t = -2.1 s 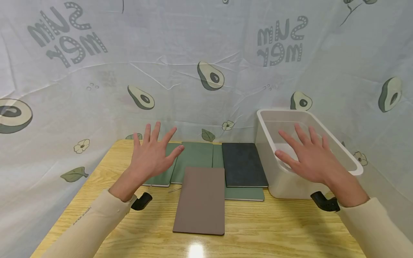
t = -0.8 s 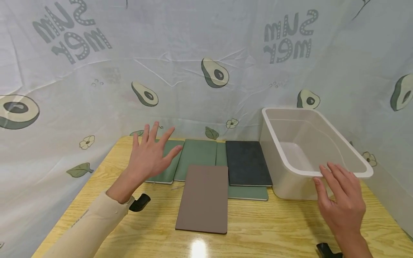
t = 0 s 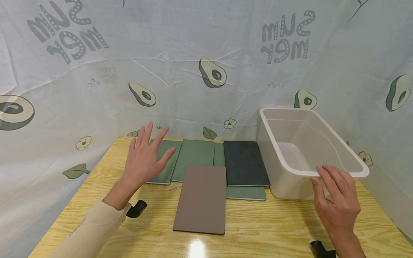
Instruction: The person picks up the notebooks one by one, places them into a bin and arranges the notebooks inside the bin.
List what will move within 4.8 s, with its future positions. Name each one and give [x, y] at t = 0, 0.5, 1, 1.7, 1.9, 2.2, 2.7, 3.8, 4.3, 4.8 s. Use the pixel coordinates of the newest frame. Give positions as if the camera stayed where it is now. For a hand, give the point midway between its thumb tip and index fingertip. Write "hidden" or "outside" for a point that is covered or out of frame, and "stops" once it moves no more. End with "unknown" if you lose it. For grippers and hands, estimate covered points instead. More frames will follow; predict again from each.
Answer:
left hand: [166, 140] [162, 154] [159, 163] [153, 154] [135, 144] [108, 146] [103, 149] [118, 150] [134, 164] [135, 163]

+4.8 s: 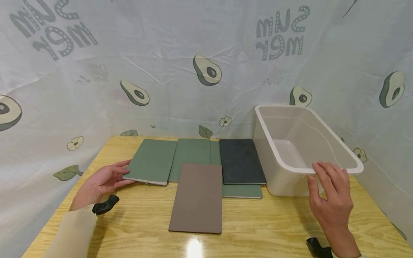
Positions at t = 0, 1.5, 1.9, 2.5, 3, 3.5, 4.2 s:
green notebook: [152, 161] [147, 136] [148, 126] [147, 113] [147, 113] [152, 113] [172, 114]
left hand: [129, 162] [120, 142] [120, 132] [117, 118] [118, 118] [124, 119] [145, 119]

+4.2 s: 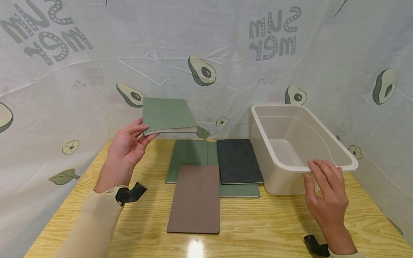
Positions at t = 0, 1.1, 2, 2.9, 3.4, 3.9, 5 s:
green notebook: [168, 115] [212, 115] [239, 112] [263, 118] [276, 123] [287, 125] [293, 126]
left hand: [141, 121] [184, 120] [214, 116] [240, 119] [254, 123] [264, 124] [273, 124]

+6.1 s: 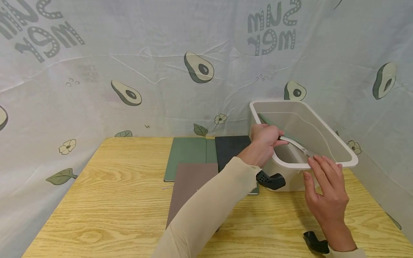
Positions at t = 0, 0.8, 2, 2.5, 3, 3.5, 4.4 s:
green notebook: [288, 139] [282, 152] stops
left hand: [276, 131] [285, 108] [284, 121] [278, 123] [265, 120] [233, 123] [175, 122]

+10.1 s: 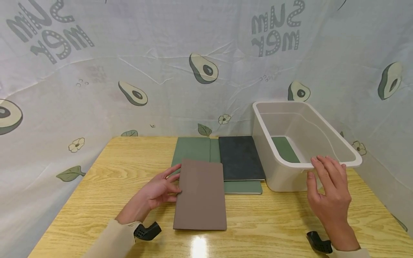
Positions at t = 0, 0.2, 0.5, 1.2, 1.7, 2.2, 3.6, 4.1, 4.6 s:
brown notebook: [201, 194] [201, 194] [201, 192] [199, 172] [198, 153] [198, 139] [193, 116] [191, 113] [197, 112]
left hand: [177, 176] [177, 174] [177, 171] [171, 155] [168, 139] [166, 126] [160, 104] [158, 102] [164, 102]

